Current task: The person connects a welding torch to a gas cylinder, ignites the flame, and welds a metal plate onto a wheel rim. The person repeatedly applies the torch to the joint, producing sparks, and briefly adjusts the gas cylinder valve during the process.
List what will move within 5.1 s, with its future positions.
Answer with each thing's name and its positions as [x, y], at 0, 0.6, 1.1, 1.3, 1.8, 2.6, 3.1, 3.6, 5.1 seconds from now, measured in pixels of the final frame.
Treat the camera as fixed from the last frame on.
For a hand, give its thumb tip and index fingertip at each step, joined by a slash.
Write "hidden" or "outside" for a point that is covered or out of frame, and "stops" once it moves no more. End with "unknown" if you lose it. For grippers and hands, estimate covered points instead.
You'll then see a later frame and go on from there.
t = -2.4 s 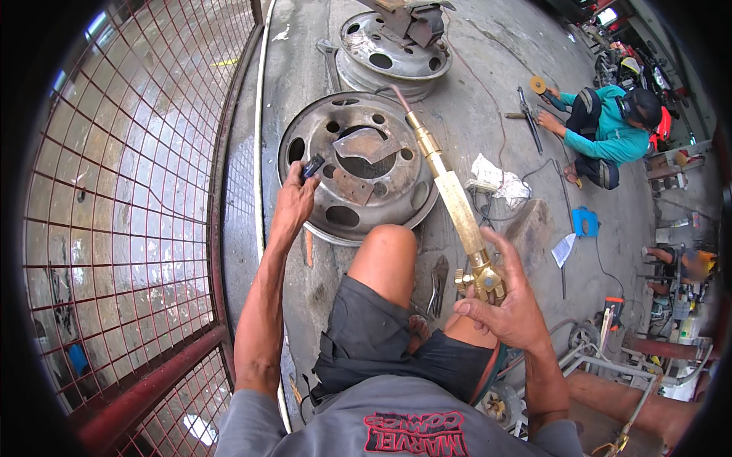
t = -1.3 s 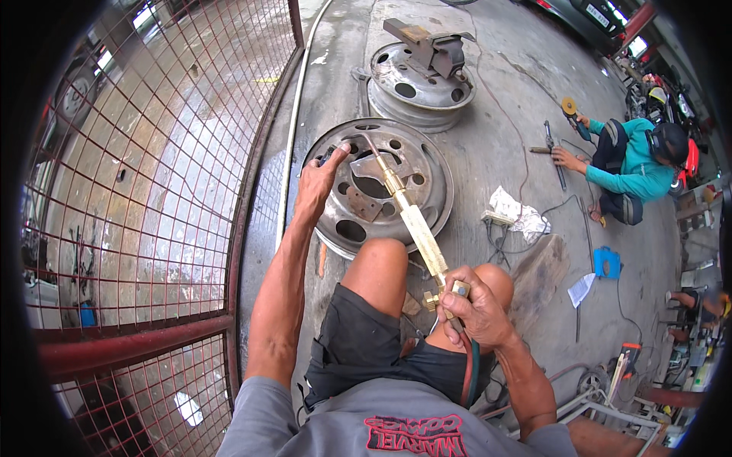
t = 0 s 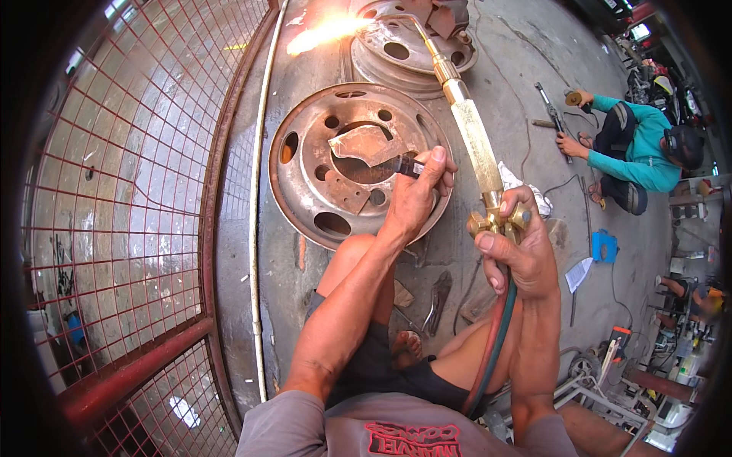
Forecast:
brass gas torch: [474, 139] [437, 182] [433, 183] [432, 188] [430, 186] [390, 184] [363, 192] [389, 173] [416, 197]
small black lighter: [409, 168] [386, 173] [388, 173] [387, 171] [385, 170] [262, 145] [251, 131] [326, 194] [373, 164]
left hand: [439, 148]/[455, 173] [417, 151]/[434, 160] [418, 154]/[434, 166] [414, 155]/[430, 167] [416, 154]/[427, 166] [265, 157]/[258, 154] [266, 118]/[262, 144] [339, 186]/[330, 208] [396, 161]/[407, 193]
right hand: [482, 237]/[505, 207] [478, 254]/[479, 250] [472, 262]/[476, 253] [461, 269]/[467, 249] [452, 264]/[455, 259] [425, 293]/[425, 225] [412, 279]/[415, 268] [430, 265]/[432, 249] [443, 268]/[450, 257]

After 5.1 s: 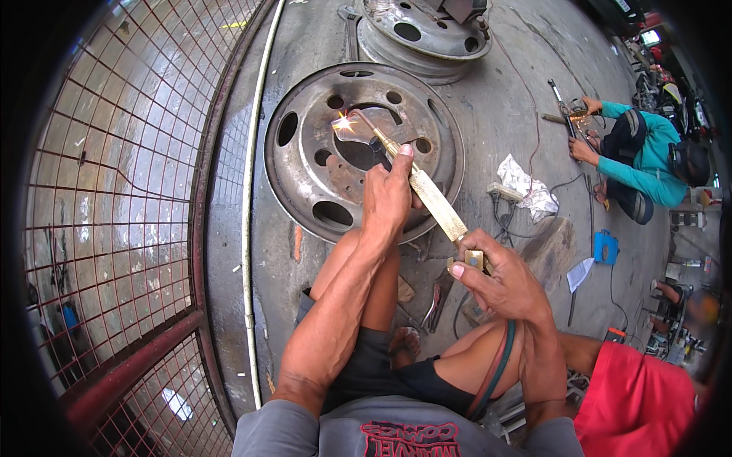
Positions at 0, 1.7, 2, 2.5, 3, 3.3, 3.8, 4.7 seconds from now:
left hand: [406, 149]/[416, 184] [404, 156]/[416, 185] [404, 147]/[415, 184] [403, 152]/[413, 181] [395, 146]/[401, 172] [393, 148]/[399, 171] [402, 151]/[410, 179] [404, 152]/[411, 179]
right hand: [455, 269]/[461, 258] [448, 284]/[461, 260] [448, 279]/[457, 247] [450, 267]/[457, 258] [450, 268]/[451, 252] [448, 268]/[450, 253] [449, 268]/[458, 259] [453, 277]/[458, 255]

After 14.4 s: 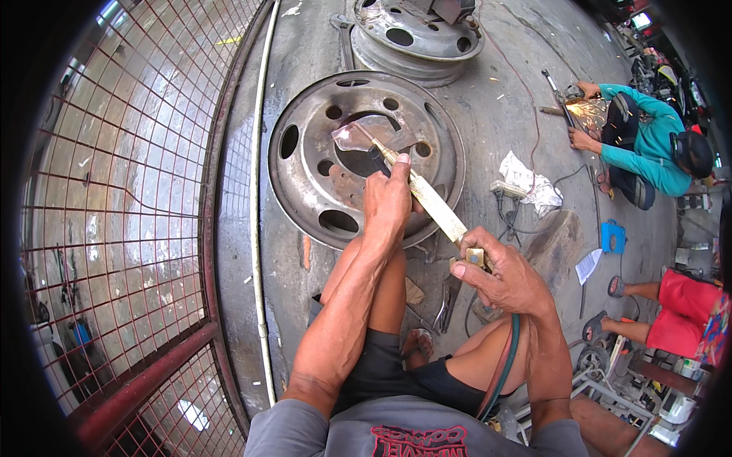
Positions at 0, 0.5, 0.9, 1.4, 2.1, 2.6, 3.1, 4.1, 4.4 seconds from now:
right hand: [454, 271]/[465, 257] [457, 277]/[466, 268] [457, 276]/[468, 271] [456, 275]/[468, 270] [457, 276]/[468, 271] [456, 275]/[469, 271] [454, 279]/[463, 242] [465, 269]/[475, 245] [465, 267]/[474, 245]

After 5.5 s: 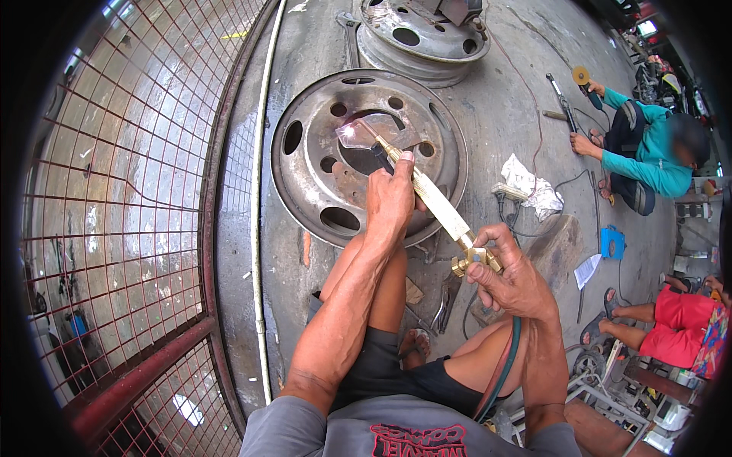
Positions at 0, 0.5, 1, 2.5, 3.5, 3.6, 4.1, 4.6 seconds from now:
right hand: [466, 265]/[475, 246] [467, 265]/[475, 246] [466, 264]/[473, 246] [467, 263]/[474, 246] [469, 267]/[477, 252] [469, 266]/[477, 250] [475, 254]/[468, 249] [478, 252]/[467, 249]

